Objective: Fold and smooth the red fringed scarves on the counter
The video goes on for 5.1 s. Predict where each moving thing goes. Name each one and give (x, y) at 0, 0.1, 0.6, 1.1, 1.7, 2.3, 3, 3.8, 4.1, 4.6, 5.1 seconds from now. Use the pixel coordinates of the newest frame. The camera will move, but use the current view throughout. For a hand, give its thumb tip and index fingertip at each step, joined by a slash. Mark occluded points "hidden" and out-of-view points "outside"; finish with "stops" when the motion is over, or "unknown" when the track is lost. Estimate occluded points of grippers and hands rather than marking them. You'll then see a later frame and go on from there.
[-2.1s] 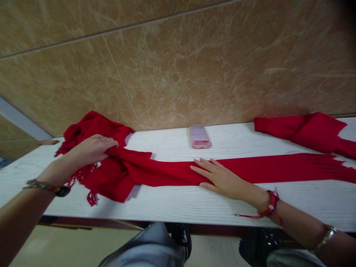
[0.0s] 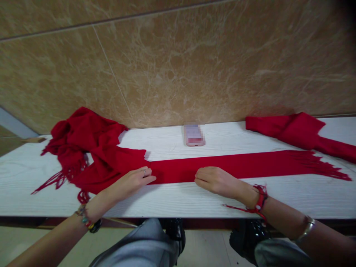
red fringed scarf: (175, 171) (175, 170) (180, 170) (182, 169) (186, 168) (197, 167) (195, 166) (208, 165) (214, 164) (241, 156) (245, 156)
left hand: (148, 179)/(156, 182) (147, 179)/(156, 182) (175, 175)/(179, 164) (178, 172)/(177, 158) (177, 171)/(175, 158) (189, 170)/(187, 157) (189, 169)/(186, 156) (202, 158)/(198, 159) (206, 157)/(201, 157) (249, 145)/(244, 146) (248, 154)/(252, 147)
right hand: (198, 182)/(199, 186) (198, 183)/(199, 186) (194, 190)/(183, 178) (188, 176)/(184, 160) (293, 160)/(280, 152) (215, 172)/(207, 157) (266, 156)/(257, 145) (289, 154)/(284, 151) (302, 150)/(297, 149) outside (353, 133)/(340, 133)

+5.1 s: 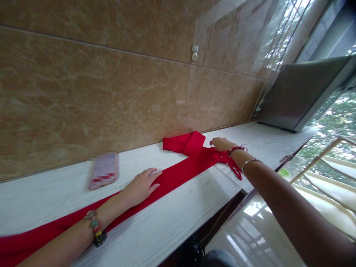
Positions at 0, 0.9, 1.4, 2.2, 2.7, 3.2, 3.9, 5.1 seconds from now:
red fringed scarf: (162, 182) (109, 215) (107, 216) (108, 219) (108, 219) (105, 220) (104, 222) (110, 220)
left hand: (158, 184)/(162, 173) (75, 239)/(90, 231) (70, 238)/(82, 231) (56, 259)/(78, 252) (51, 263)/(78, 258) (87, 241)/(99, 232) (90, 237)/(98, 211) (84, 243)/(88, 215)
right hand: (214, 146)/(210, 146) (131, 219)/(127, 217) (130, 218)/(131, 217) (134, 221)/(135, 222) (135, 221)/(136, 223) (123, 241)/(114, 219) (106, 232)/(106, 207) (136, 209)/(131, 192)

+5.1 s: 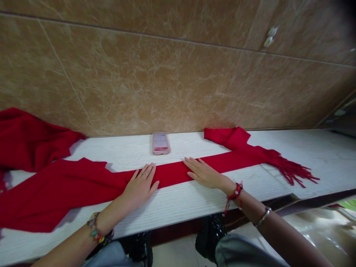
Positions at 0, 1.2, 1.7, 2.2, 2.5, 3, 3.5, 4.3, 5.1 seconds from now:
red fringed scarf: (170, 174) (186, 171) (188, 168) (193, 163) (203, 155) (227, 162) (215, 166) (169, 176) (170, 177)
left hand: (157, 181)/(155, 167) (215, 156)/(212, 156) (213, 158)/(210, 156) (219, 148)/(214, 147) (243, 130)/(242, 131) (255, 142)/(258, 139) (246, 151)/(249, 141) (159, 166)/(161, 158) (143, 174)/(147, 175)
right hand: (188, 173)/(182, 162) (236, 166)/(231, 168) (231, 166)/(229, 167) (232, 160)/(229, 162) (264, 144)/(254, 135) (276, 152)/(265, 146) (276, 155)/(264, 147) (200, 170)/(194, 162) (203, 172)/(198, 172)

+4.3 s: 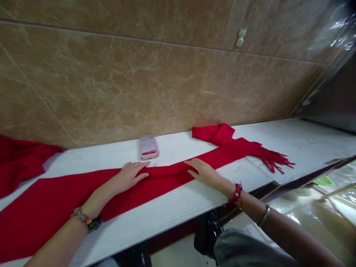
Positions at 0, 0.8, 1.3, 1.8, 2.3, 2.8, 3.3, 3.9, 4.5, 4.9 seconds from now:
red fringed scarf: (159, 182) (159, 183) (160, 183) (163, 181) (164, 182) (162, 182) (161, 184) (174, 176) stops
left hand: (147, 173)/(149, 164) (129, 184)/(134, 184) (128, 200)/(132, 203) (136, 191)/(144, 194) (137, 192)/(147, 194) (129, 197)/(143, 196) (138, 203)/(143, 202) (167, 187)/(166, 173) stops
right hand: (189, 172)/(183, 164) (192, 173)/(187, 174) (192, 179)/(187, 179) (192, 179)/(190, 180) (193, 179)/(191, 181) (195, 178)/(190, 182) (194, 179)/(190, 183) (204, 171)/(198, 162) (206, 165)/(200, 157) (242, 149)/(235, 144)

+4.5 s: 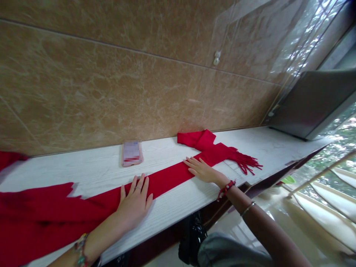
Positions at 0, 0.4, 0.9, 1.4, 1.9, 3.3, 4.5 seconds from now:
red fringed scarf: (157, 183) (158, 183) (157, 183) (135, 196) (132, 196) (122, 201) (141, 192)
left hand: (150, 195)/(148, 179) (149, 194)/(148, 179) (151, 195)/(149, 180) (108, 223)/(119, 201) (31, 210)/(63, 197) (49, 233)/(81, 217) (134, 206)/(134, 183)
right hand: (190, 170)/(184, 162) (222, 154)/(216, 149) (168, 178)/(163, 167) (163, 186)/(157, 174) (163, 187)/(157, 175) (158, 196)/(144, 195) (148, 192)/(145, 176)

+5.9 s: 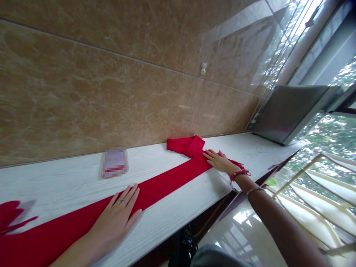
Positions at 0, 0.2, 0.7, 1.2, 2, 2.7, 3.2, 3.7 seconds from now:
red fringed scarf: (149, 192) (149, 192) (147, 193) (143, 197) (145, 195) (150, 190) (164, 170) (190, 170)
left hand: (141, 211)/(140, 190) (140, 210)/(140, 190) (138, 210)/(140, 192) (158, 178)/(157, 176) (161, 177)/(160, 179) (168, 171)/(170, 167) (194, 140)/(193, 138) (211, 146)/(211, 146)
right hand: (209, 162)/(203, 157) (208, 159)/(204, 151) (165, 203)/(158, 189) (170, 195)/(167, 194) (178, 188)/(178, 190) (182, 182)/(182, 185) (210, 150)/(204, 149) (224, 154)/(219, 152)

